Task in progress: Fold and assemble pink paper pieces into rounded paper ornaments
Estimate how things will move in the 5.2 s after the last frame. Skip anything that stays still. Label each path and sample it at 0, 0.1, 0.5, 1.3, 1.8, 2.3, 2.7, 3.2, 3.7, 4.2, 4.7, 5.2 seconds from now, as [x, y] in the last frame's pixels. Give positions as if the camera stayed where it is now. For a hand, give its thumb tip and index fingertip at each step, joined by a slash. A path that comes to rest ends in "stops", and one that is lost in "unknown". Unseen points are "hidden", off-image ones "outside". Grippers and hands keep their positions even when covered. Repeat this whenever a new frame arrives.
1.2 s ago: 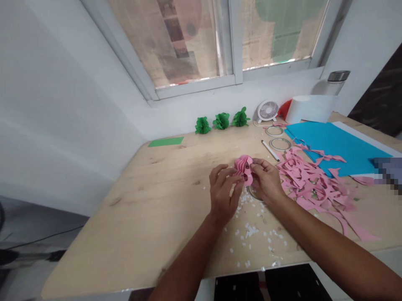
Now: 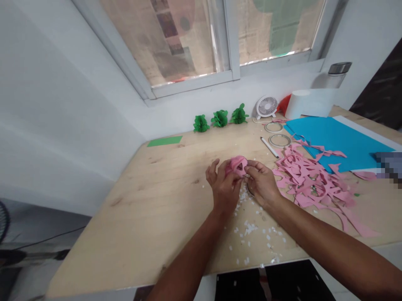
pink layered paper ornament: [238, 166] [239, 166] [243, 163] [238, 167] [236, 168] [236, 168] [236, 167] [237, 168] [240, 167] [239, 168] [232, 178] [232, 181]
left hand: [241, 177]/[240, 179] [241, 177]/[240, 180] [239, 182]/[237, 186] [222, 175]/[221, 169] [239, 180]/[240, 177] [239, 179]/[240, 179] [238, 178]/[239, 179] [240, 178]/[239, 180] [243, 182]/[242, 184] [238, 180]/[241, 178] [231, 175]/[232, 171] [228, 174]/[230, 172]
right hand: [244, 168]/[246, 163] [245, 167]/[248, 163] [253, 159]/[256, 157] [249, 161]/[250, 157] [241, 167]/[243, 163] [241, 168]/[243, 164] [241, 169]/[243, 164] [242, 171]/[244, 165] [247, 164]/[249, 161] [246, 165]/[247, 161] [236, 175]/[235, 170] [234, 178]/[232, 173]

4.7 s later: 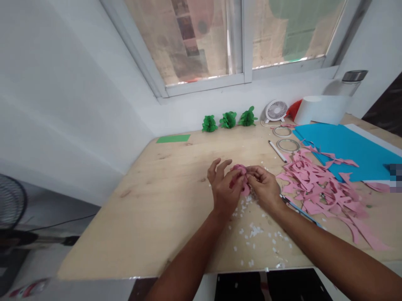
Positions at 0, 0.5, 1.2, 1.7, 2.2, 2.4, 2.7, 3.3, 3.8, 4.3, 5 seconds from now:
pink layered paper ornament: [241, 179] [241, 181] [242, 182] [242, 182] [242, 183] [242, 183] [242, 183] [243, 184] [243, 177] [243, 174] [248, 168]
left hand: [240, 176]/[241, 172] [238, 175]/[239, 172] [238, 175]/[239, 172] [236, 175]/[238, 177] [237, 174]/[238, 175] [238, 175]/[239, 176] [238, 174]/[239, 174] [238, 175]/[240, 176] [236, 176]/[236, 177] [224, 169]/[222, 169] [228, 172]/[228, 172]
right hand: [245, 176]/[244, 171] [243, 179]/[241, 174] [243, 179]/[241, 173] [243, 179]/[241, 174] [242, 178]/[240, 173] [242, 179]/[240, 173] [242, 178]/[240, 172] [243, 178]/[241, 172] [249, 172]/[249, 167] [253, 167]/[253, 163] [260, 161]/[259, 157]

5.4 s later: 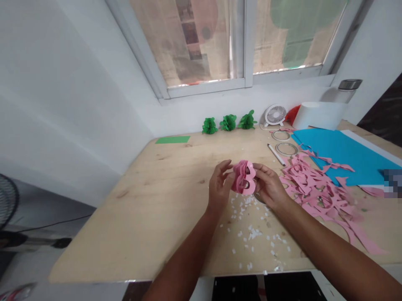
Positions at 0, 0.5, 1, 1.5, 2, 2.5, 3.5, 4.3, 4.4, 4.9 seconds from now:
pink layered paper ornament: [244, 178] [242, 181] [241, 182] [242, 184] [245, 186] [244, 188] [244, 188] [246, 180] stops
left hand: [233, 174]/[231, 163] [235, 175]/[232, 166] [239, 180]/[236, 168] [239, 182]/[239, 171] [239, 178]/[242, 175] [238, 177]/[242, 177] [238, 178]/[242, 177] [233, 182]/[236, 181] [235, 183]/[239, 184] [239, 177]/[232, 164]
right hand: [252, 170]/[252, 166] [248, 173]/[248, 170] [246, 176]/[245, 173] [243, 177]/[243, 173] [244, 177]/[243, 175] [242, 180]/[240, 175] [242, 180]/[240, 176] [251, 170]/[253, 169] stops

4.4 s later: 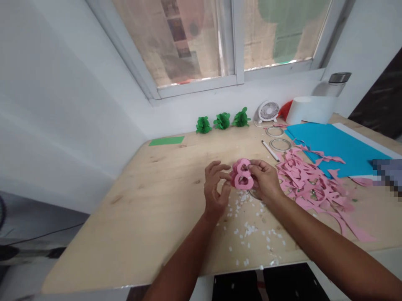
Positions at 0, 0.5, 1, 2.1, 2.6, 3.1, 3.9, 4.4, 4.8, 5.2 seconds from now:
pink layered paper ornament: [242, 175] [242, 175] [239, 181] [237, 182] [228, 176] [228, 177] [230, 169] [230, 168] [230, 169] [234, 168]
left hand: [228, 182]/[232, 182] [233, 176]/[225, 162] [233, 176]/[229, 168] [230, 175]/[227, 169] [221, 172]/[218, 167] [221, 172]/[218, 167] [235, 177]/[235, 178] [233, 177]/[235, 180] [231, 177]/[233, 178] [226, 182]/[230, 182]
right hand: [247, 166]/[249, 163] [247, 166]/[249, 164] [241, 171]/[242, 168] [240, 172]/[240, 170] [236, 176]/[233, 173] [234, 180]/[233, 178] [234, 181]/[232, 177] [235, 181]/[231, 178] [234, 180]/[232, 179] [239, 173]/[240, 169]

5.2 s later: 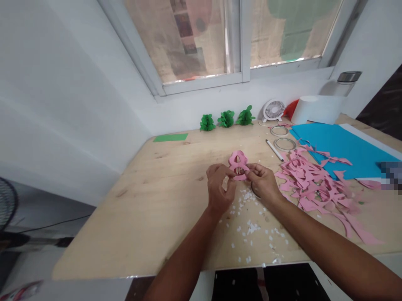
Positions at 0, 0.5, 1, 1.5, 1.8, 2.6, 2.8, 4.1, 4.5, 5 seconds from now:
pink layered paper ornament: [239, 166] [244, 159] [237, 166] [233, 171] [233, 172] [235, 171] [236, 171] [235, 173] [234, 174] [232, 176]
left hand: [231, 180]/[235, 180] [236, 178]/[238, 180] [227, 166]/[227, 156] [235, 173]/[229, 159] [236, 174]/[230, 160] [232, 171]/[232, 159] [232, 171]/[232, 159] [235, 172]/[233, 161] [236, 171]/[234, 162] [232, 173]/[230, 163]
right hand: [243, 171]/[244, 167] [251, 164]/[251, 161] [246, 170]/[243, 167] [241, 173]/[239, 173] [238, 177]/[238, 174] [244, 171]/[241, 172] [244, 171]/[242, 172] [241, 173]/[238, 170] [239, 175]/[237, 173] [236, 180]/[234, 175]

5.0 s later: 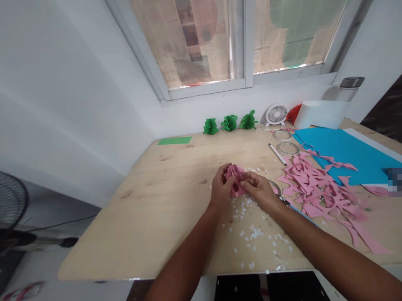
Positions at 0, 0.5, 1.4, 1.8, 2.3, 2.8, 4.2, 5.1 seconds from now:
pink layered paper ornament: [236, 180] [239, 182] [243, 182] [243, 182] [241, 180] [241, 173] stops
left hand: [235, 177]/[233, 166] [237, 176]/[235, 169] [242, 179]/[245, 175] [240, 179]/[242, 178] [231, 174]/[231, 175] [244, 179]/[246, 178] [241, 180]/[239, 166] [231, 169]/[231, 163]
right hand: [239, 183]/[237, 179] [242, 181]/[238, 177] [245, 180]/[242, 184] [246, 181]/[241, 183] [248, 175]/[249, 181] [247, 178]/[246, 184] [251, 170]/[251, 172] [253, 170]/[252, 171]

